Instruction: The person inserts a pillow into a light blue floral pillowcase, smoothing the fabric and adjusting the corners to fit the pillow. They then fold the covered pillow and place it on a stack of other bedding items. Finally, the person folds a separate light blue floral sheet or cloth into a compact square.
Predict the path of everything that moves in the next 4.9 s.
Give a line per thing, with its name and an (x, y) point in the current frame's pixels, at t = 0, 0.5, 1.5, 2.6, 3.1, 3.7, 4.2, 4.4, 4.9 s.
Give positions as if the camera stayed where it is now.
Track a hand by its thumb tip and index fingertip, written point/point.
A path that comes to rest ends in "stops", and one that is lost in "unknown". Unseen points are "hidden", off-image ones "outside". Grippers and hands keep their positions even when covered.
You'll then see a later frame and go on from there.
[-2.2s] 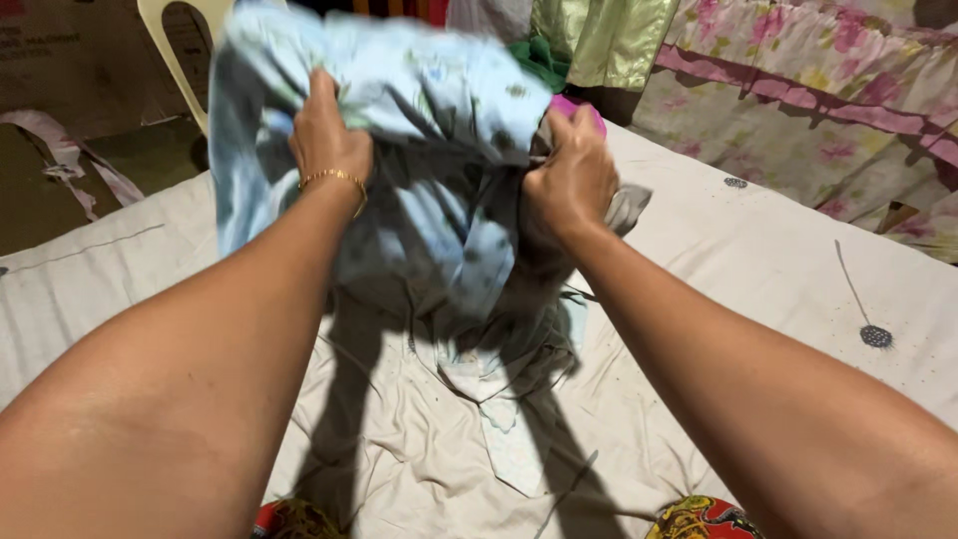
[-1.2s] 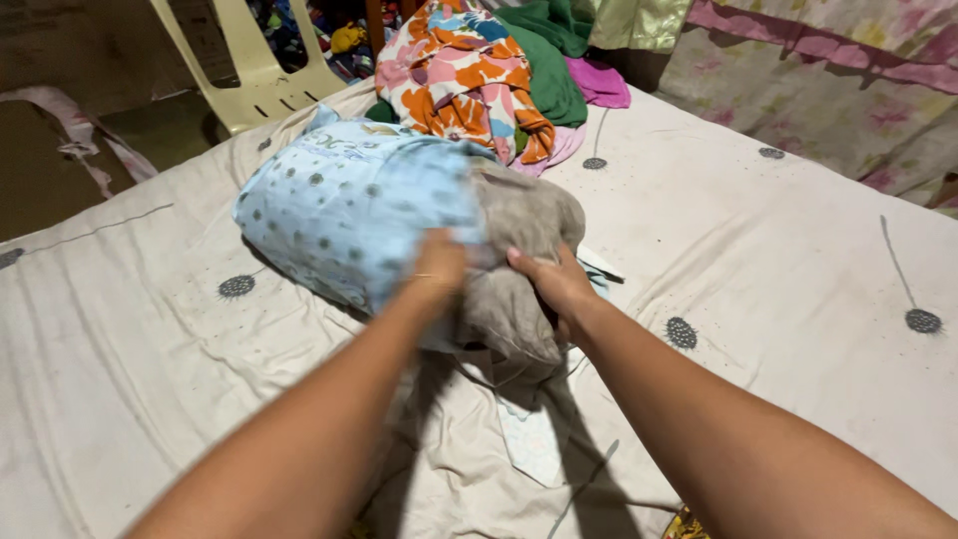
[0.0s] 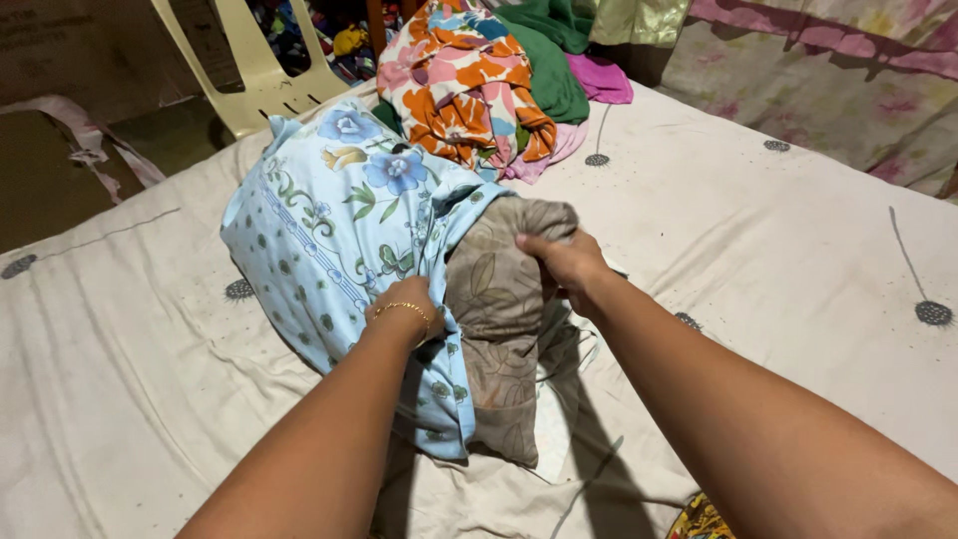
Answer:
light blue floral pillowcase: (352, 247) (331, 235) (380, 255) (324, 231) (338, 210) (368, 230) (390, 236) (402, 245) (432, 202)
gray-brown patterned pillow: (497, 307) (487, 320) (539, 294) (462, 294) (501, 268) (545, 228) (551, 271) (561, 279) (526, 318)
left hand: (434, 319)/(423, 294) (476, 216)/(451, 189) (521, 218)/(483, 209) (333, 287)/(315, 279) (381, 199)/(382, 178) (504, 304)/(496, 300) (421, 233)/(398, 228) (409, 272)/(368, 285) (425, 175)/(426, 182)
right hand: (518, 239)/(550, 245) (521, 290)/(515, 262) (578, 245)/(610, 232) (528, 213)/(516, 220) (508, 263)/(492, 282) (535, 264)/(525, 265) (553, 283)/(597, 252) (526, 277)/(551, 232) (528, 267)/(518, 279)

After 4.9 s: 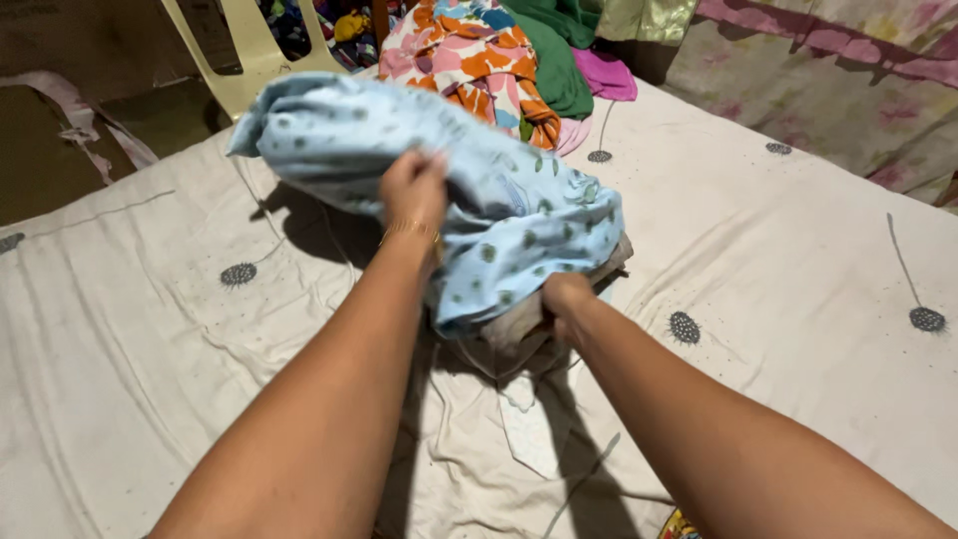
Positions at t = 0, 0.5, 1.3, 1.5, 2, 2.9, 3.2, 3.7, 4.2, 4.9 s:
light blue floral pillowcase: (442, 195) (447, 228) (414, 246) (410, 245) (430, 247) (388, 260) (388, 251) (432, 264) (432, 284) (436, 189)
gray-brown patterned pillow: (531, 317) (575, 318) (601, 246) (609, 220) (609, 219) (544, 254) (551, 250) (612, 240) hidden hidden
left hand: (436, 166)/(437, 174) (449, 288)/(441, 296) (419, 269)/(427, 265) (384, 347)/(386, 341) (406, 220)/(398, 193) (427, 212)/(428, 191) (537, 200)/(518, 190) (606, 210)/(580, 226) (401, 228)/(356, 223) (458, 144)/(420, 150)
right hand: (536, 265)/(525, 278) (573, 265)/(558, 266) (572, 344)/(569, 334) (593, 254)/(595, 267) (562, 278)/(569, 258) (526, 283)/(518, 250) (532, 270)/(530, 259) (573, 254)/(563, 241) (559, 222)/(540, 232) (538, 199)/(547, 176)

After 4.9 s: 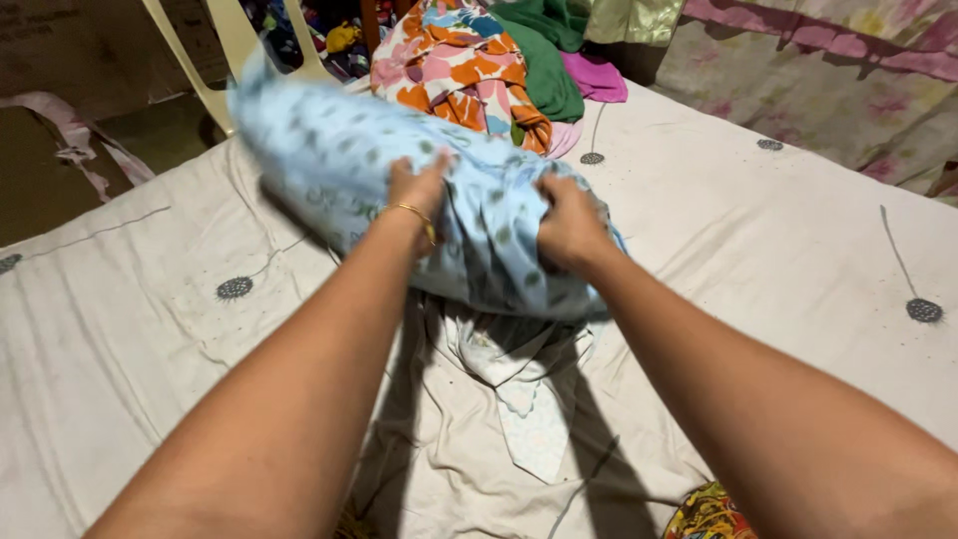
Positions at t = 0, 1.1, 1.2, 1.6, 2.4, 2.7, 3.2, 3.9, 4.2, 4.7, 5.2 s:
light blue floral pillowcase: (427, 202) (476, 235) (484, 234) (447, 254) (396, 280) (419, 275) (405, 274) (396, 278) (416, 271) (422, 273) (427, 260)
left hand: (446, 157)/(408, 164) (473, 224)/(451, 184) (480, 229)/(468, 177) (437, 256)/(444, 252) (359, 276)/(350, 259) (358, 243)/(342, 244) (381, 293)/(365, 288) (464, 273)/(450, 248) (450, 247)/(439, 225) (371, 284)/(378, 274) (394, 225)/(383, 215)
right hand: (528, 208)/(536, 185) (756, 229)/(753, 235) (778, 238)/(775, 245) (710, 267)/(731, 265) (531, 317)/(573, 276) (569, 253)/(575, 226) (584, 203)/(566, 216) (583, 209)/(602, 216) (671, 267)/(686, 243) (630, 262)/(673, 225) (546, 220)/(566, 173)

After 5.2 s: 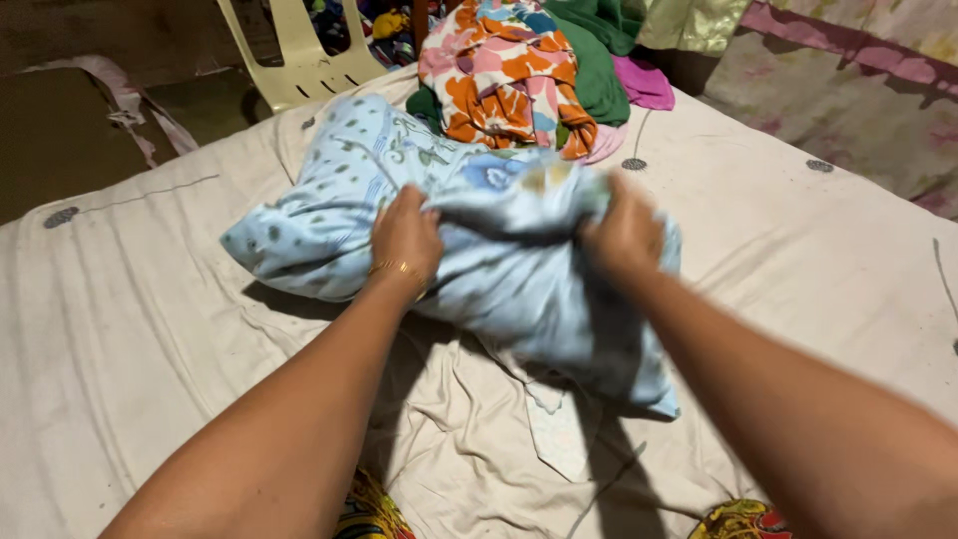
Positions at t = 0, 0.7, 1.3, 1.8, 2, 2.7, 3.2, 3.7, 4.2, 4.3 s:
light blue floral pillowcase: (464, 247) (475, 247) (490, 244) (477, 258) (478, 266) (479, 272) (472, 271) (466, 276) stops
left hand: (435, 209)/(424, 199) (307, 285)/(304, 263) (419, 234)/(423, 211) (441, 259)/(447, 258) (443, 285)/(447, 273) (485, 302)/(484, 293) (689, 298)/(652, 260) (592, 202)/(579, 207) (675, 272)/(659, 263) (672, 274)/(659, 264)
right hand: (587, 218)/(612, 172) (578, 290)/(582, 270) (682, 319)/(679, 309) (643, 294)/(644, 280) (585, 238)/(597, 192) (595, 277)/(569, 242) (574, 290)/(566, 268) (600, 282)/(587, 262) (577, 275)/(558, 263) (570, 271)/(552, 250)

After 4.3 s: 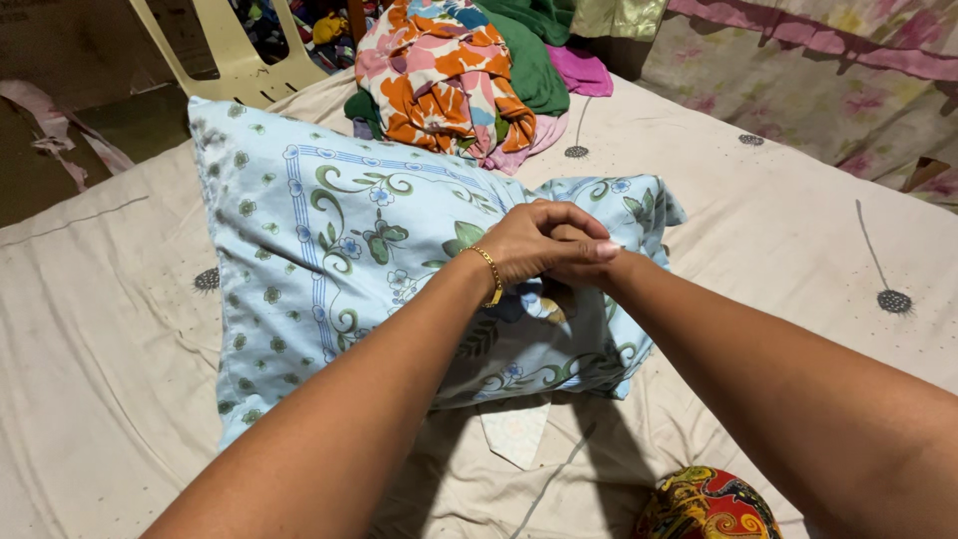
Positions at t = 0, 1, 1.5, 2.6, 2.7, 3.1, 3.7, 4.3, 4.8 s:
light blue floral pillowcase: (419, 277) (424, 276) (420, 277) (453, 263) (451, 262) (449, 264) (461, 260) (393, 236) (375, 249)
left hand: (607, 253)/(599, 244) (444, 242)/(444, 227) (431, 232)/(425, 222) (439, 217)/(430, 195) (440, 220)/(431, 196) (452, 220)/(433, 199) (388, 261)/(292, 243) (277, 199)/(209, 185) (488, 281)/(465, 242)
right hand: (524, 259)/(506, 240) (615, 181)/(626, 163) (616, 196)/(615, 196) (514, 200)/(550, 126) (514, 196)/(554, 124) (497, 220)/(548, 140) (548, 285)/(628, 247) (519, 217)/(531, 185) (578, 278)/(578, 278)

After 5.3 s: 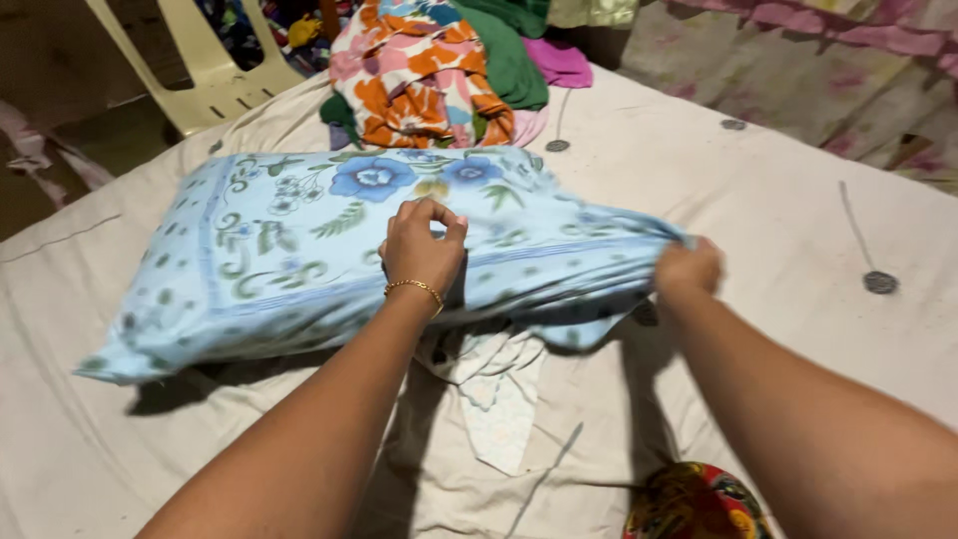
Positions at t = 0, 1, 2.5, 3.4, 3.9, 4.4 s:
light blue floral pillowcase: (382, 255) (384, 286) (358, 318) (410, 286) (400, 288) (417, 273)
left hand: (465, 224)/(453, 230) (409, 350)/(412, 331) (387, 295)/(394, 274) (430, 274)/(404, 239) (386, 272)/(375, 259) (413, 235)/(390, 214)
right hand: (667, 248)/(670, 254) (489, 286)/(490, 186) (552, 227)/(549, 245) (652, 206)/(679, 201) (599, 250)/(600, 272) (746, 197)/(732, 202)

